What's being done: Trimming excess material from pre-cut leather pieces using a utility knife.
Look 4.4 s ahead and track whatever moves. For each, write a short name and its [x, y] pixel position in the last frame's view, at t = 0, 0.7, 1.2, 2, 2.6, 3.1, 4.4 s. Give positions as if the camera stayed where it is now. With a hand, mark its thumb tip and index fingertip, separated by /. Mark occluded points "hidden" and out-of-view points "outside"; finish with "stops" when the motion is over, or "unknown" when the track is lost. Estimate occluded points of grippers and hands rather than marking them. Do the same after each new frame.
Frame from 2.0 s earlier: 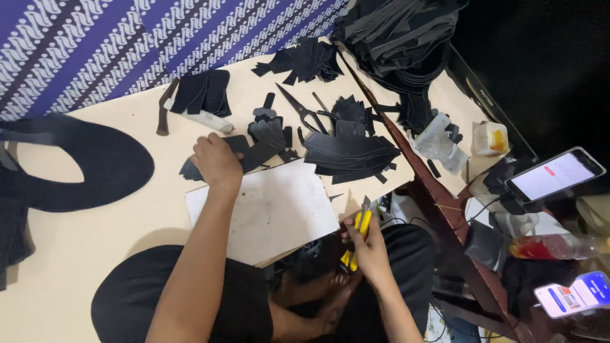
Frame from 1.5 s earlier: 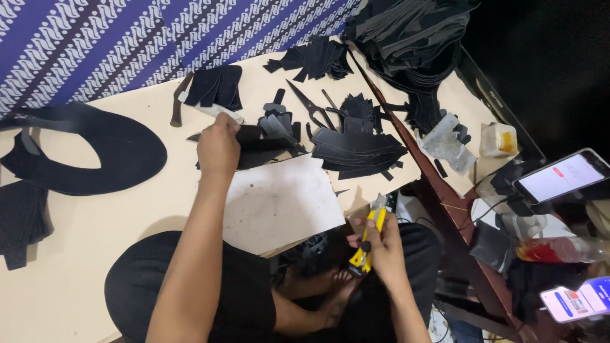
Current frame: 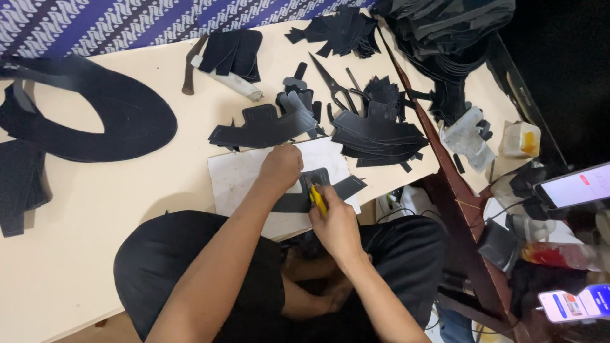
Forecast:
yellow utility knife: [318, 199] [314, 197] [309, 190] [308, 200] [343, 196] [357, 172] [320, 193]
left hand: [298, 167]/[300, 169] [296, 167]/[299, 168] [297, 165]/[298, 166] [304, 173]/[302, 165] [312, 182]/[311, 174] [322, 185]/[325, 174] [300, 161]/[303, 164]
right hand: [315, 210]/[316, 191] [313, 206]/[312, 189] [313, 209]/[313, 190] [315, 219]/[314, 197] [339, 192]/[345, 179] [334, 177]/[339, 162] [315, 200]/[320, 189]

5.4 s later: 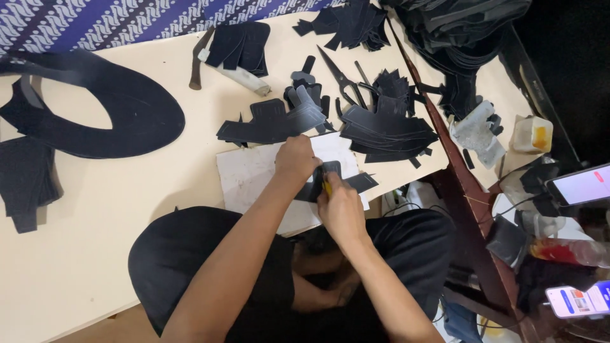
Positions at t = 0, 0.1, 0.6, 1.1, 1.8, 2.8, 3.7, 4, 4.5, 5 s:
yellow utility knife: [327, 189] [326, 190] [325, 196] [345, 200] [375, 166] [344, 192] [330, 190] [326, 189] [324, 196] [331, 196]
black leather piece with tab: [320, 185] [319, 186] [321, 185] [324, 187] [337, 188] [313, 188] stops
left hand: [316, 158]/[306, 156] [314, 158]/[305, 154] [315, 159]/[305, 151] [313, 174]/[313, 160] [344, 168]/[342, 164] [298, 164]/[292, 148] [305, 166]/[309, 163] [306, 159]/[308, 161] [302, 158]/[305, 163] [310, 172]/[308, 159]
right hand: [324, 196]/[326, 181] [325, 199]/[325, 185] [326, 204]/[326, 194] [342, 196]/[347, 184] [352, 166]/[358, 153] [341, 193]/[342, 174] [328, 195]/[327, 178] [327, 194]/[325, 176] [326, 202]/[326, 183] [329, 203]/[328, 185]

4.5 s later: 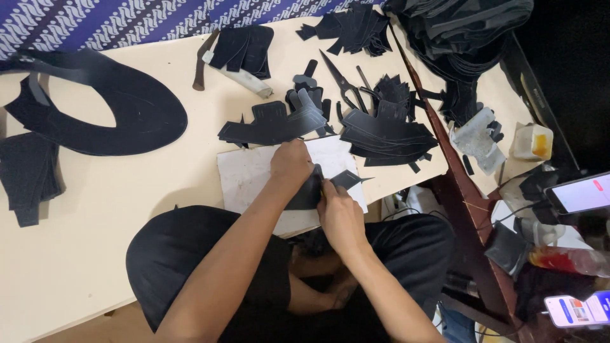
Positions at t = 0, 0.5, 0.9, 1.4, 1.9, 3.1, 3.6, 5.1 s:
yellow utility knife: [322, 197] [329, 198] [329, 190] [326, 188] [325, 195] [378, 188] [384, 185] [381, 198]
black leather piece with tab: [311, 191] [311, 192] [311, 193] [310, 193] [311, 192] [334, 196] [339, 186] [338, 194]
left hand: [302, 159]/[305, 164] [310, 173]/[308, 161] [310, 175]/[309, 161] [308, 161]/[304, 159] [306, 160]/[300, 157] [344, 181]/[348, 176] [358, 167]/[353, 160] [354, 178]/[353, 165]
right hand: [324, 203]/[324, 184] [327, 205]/[327, 187] [327, 194]/[328, 177] [325, 196]/[324, 177] [327, 203]/[327, 181] [353, 178]/[359, 168] [361, 172]/[366, 164] [355, 191]/[360, 178]

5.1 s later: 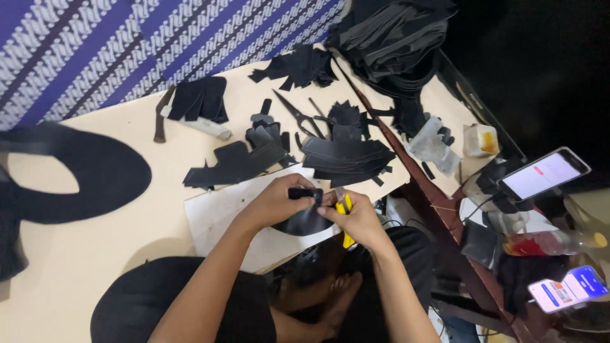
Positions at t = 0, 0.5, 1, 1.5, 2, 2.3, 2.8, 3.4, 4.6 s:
yellow utility knife: [345, 215] [398, 143] [355, 214] [361, 237] [305, 230] [295, 227] [288, 221] [288, 217] [290, 228]
black leather piece with tab: [307, 218] [347, 132] [344, 149] stops
black leather piece with tab: [234, 165] [234, 165] [229, 160] [244, 175] [281, 219] [276, 219] [269, 218] [274, 217] [270, 224]
left hand: [314, 201]/[314, 188] [252, 155]/[252, 150] [237, 174]/[217, 146] [248, 158]/[244, 153] [269, 196]/[271, 196] [273, 191]/[275, 193] [273, 187]/[274, 190] [270, 185]/[269, 188] [276, 195]/[272, 184]
right hand: [320, 213]/[322, 200] [373, 133]/[380, 122] [348, 209]/[359, 185] [355, 222]/[360, 201] [297, 234]/[295, 212] [287, 231]/[285, 210] [283, 223]/[281, 204] [285, 224]/[283, 208] [284, 234]/[285, 218]

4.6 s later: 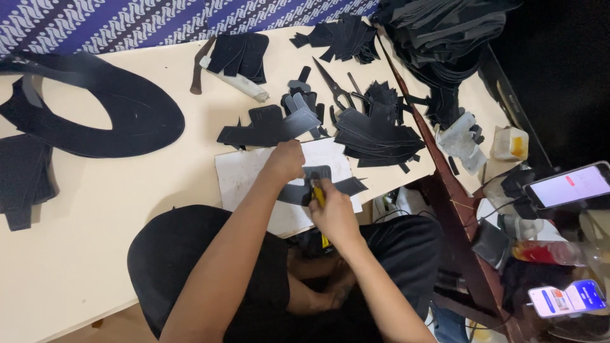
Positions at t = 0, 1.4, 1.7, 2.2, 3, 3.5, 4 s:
yellow utility knife: [319, 198] [316, 191] [316, 196] [337, 205] [390, 166] [377, 169] [385, 165]
black leather piece with tab: [314, 189] [313, 187] [317, 186] [315, 189] [342, 178] [337, 180] [341, 176]
left hand: [303, 165]/[300, 154] [306, 162]/[298, 155] [304, 160]/[298, 155] [305, 179]/[306, 166] [344, 162]/[339, 146] [348, 164]/[342, 150] [345, 156]/[349, 145]
right hand: [313, 203]/[315, 188] [316, 199]/[316, 183] [317, 204]/[316, 189] [332, 195]/[336, 180] [366, 156]/[390, 137] [350, 162]/[365, 152] [363, 149]/[378, 134]

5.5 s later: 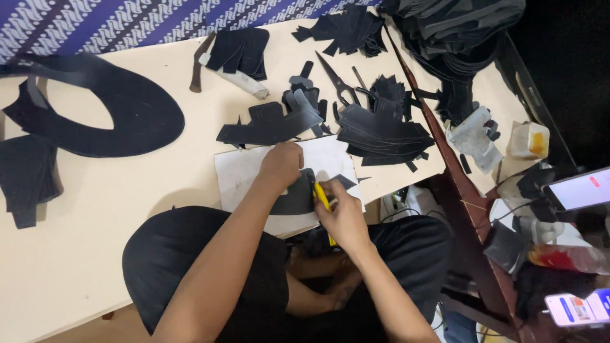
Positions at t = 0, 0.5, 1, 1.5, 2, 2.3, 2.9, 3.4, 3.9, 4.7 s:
left hand: [298, 171]/[300, 167] [298, 161]/[300, 164] [304, 166]/[297, 162] [300, 165]/[294, 157] [300, 165]/[295, 156] [296, 163]/[297, 160] [296, 157]/[298, 159] [298, 161]/[298, 159] [297, 164]/[296, 159] [300, 172]/[298, 161]
right hand: [316, 205]/[318, 189] [315, 203]/[316, 189] [314, 204]/[316, 186] [314, 210]/[317, 196] [318, 218]/[318, 200] [318, 213]/[320, 196] [320, 205]/[320, 189] [317, 204]/[318, 187] [317, 205]/[319, 184] [321, 215]/[323, 196]

